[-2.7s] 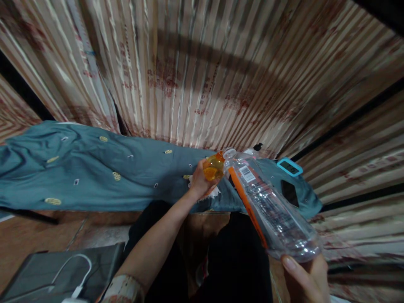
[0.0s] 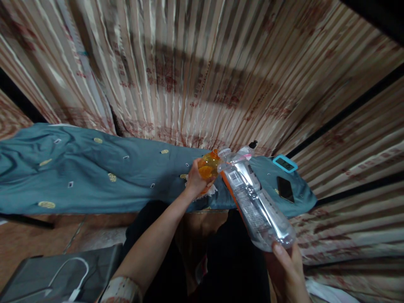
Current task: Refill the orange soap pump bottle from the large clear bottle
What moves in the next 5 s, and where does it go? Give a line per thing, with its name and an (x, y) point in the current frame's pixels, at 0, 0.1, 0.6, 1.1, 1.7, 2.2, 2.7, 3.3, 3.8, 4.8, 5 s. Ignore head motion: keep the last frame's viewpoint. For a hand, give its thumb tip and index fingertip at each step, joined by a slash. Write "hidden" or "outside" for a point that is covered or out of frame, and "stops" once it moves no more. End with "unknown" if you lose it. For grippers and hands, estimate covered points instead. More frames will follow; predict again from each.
large clear plastic bottle with silver and orange label: (257, 205) (256, 205) (255, 204) (259, 204) (261, 204) (263, 204) (264, 205) (266, 204) (263, 204) (267, 204) (267, 204)
right hand: (270, 240)/(273, 216) (273, 239)/(270, 219) (272, 239)/(264, 221) (269, 238)/(278, 217) (271, 238)/(278, 216) (272, 236)/(284, 216) (274, 242)/(285, 218) (276, 238)/(284, 220) (270, 237)/(289, 216) (271, 245)/(297, 215) (271, 242)/(300, 214)

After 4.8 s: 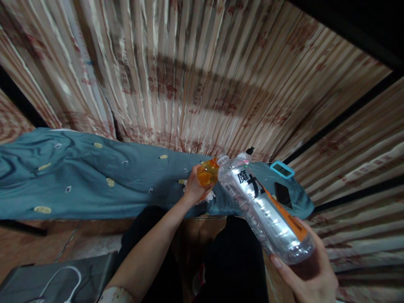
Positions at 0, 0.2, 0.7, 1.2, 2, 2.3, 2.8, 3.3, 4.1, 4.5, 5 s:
right hand: (268, 252)/(294, 222) (268, 249)/(296, 221) (269, 250)/(297, 225) (269, 247)/(298, 222) (267, 248)/(297, 222) (268, 247)/(297, 221) (269, 244)/(297, 222) (271, 242)/(299, 223) stops

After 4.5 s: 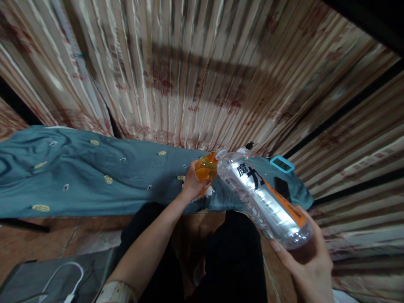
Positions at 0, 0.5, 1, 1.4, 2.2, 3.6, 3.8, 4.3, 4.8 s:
right hand: (269, 235)/(295, 209) (270, 236)/(287, 216) (271, 234)/(289, 217) (268, 234)/(285, 210) (266, 224)/(292, 206) (264, 223)/(291, 206) stops

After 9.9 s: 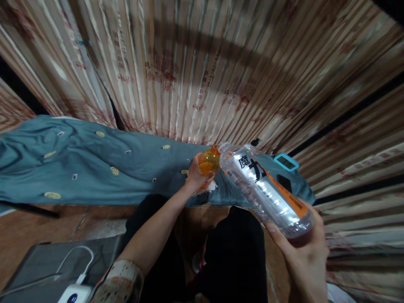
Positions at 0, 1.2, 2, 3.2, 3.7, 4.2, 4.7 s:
right hand: (266, 217)/(295, 201) (266, 217)/(295, 197) (265, 219)/(295, 199) (267, 216)/(300, 195) stops

